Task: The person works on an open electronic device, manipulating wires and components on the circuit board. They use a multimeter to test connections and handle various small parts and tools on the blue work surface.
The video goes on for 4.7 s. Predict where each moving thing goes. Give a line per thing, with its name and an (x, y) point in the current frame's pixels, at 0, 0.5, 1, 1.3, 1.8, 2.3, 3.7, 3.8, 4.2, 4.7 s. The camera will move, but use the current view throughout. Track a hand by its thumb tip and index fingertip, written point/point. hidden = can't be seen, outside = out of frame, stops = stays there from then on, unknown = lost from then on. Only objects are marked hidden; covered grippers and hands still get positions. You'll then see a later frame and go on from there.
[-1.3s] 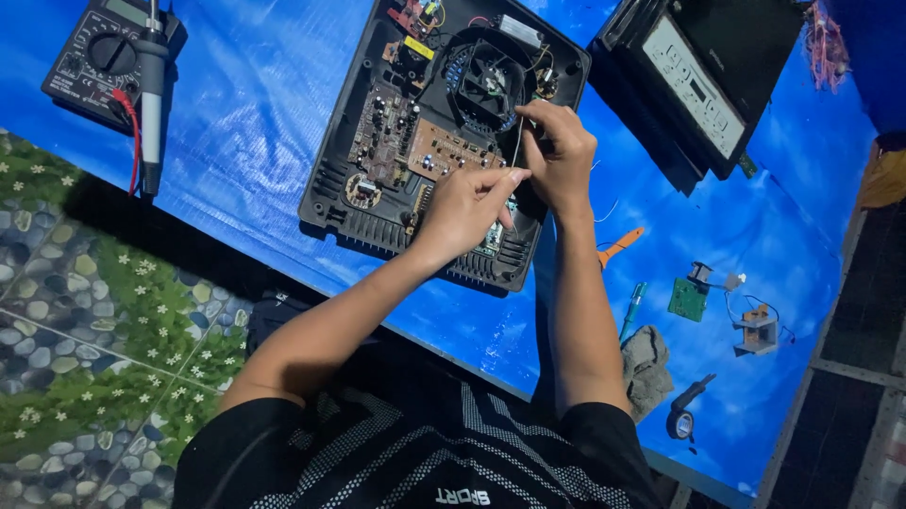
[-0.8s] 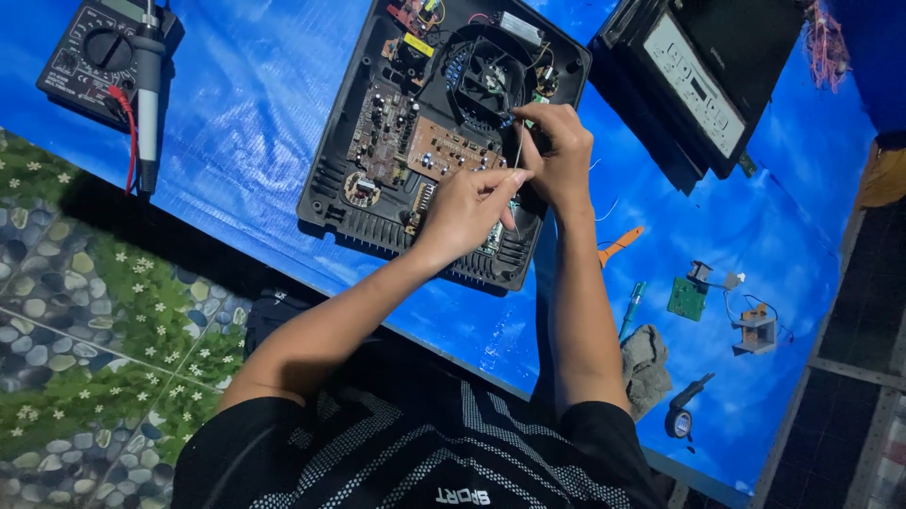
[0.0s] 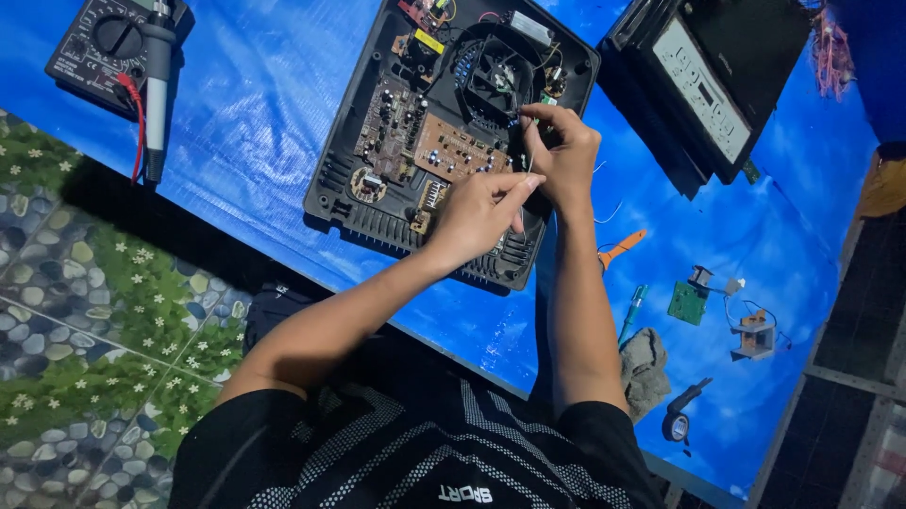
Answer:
thin white wire: (531, 153) (534, 153) (531, 148) (528, 142) (513, 129) (509, 120) hidden hidden (513, 127) (515, 128)
left hand: (529, 184)/(538, 180) (529, 184)/(539, 182) (530, 186)/(538, 184) (522, 180)/(531, 177) (500, 162)/(511, 154) (500, 160)/(502, 158) (477, 191)/(471, 194) (480, 176)/(488, 173) (507, 167)/(513, 163) (512, 164)/(511, 165)
right hand: (527, 116)/(522, 112) (525, 115)/(522, 109) (519, 120)/(515, 117) (518, 128)/(513, 118) (537, 153)/(522, 116) (547, 129)/(522, 97) (491, 106)/(443, 39) (503, 139)/(477, 103) (502, 201)/(504, 186) (499, 214)/(497, 208)

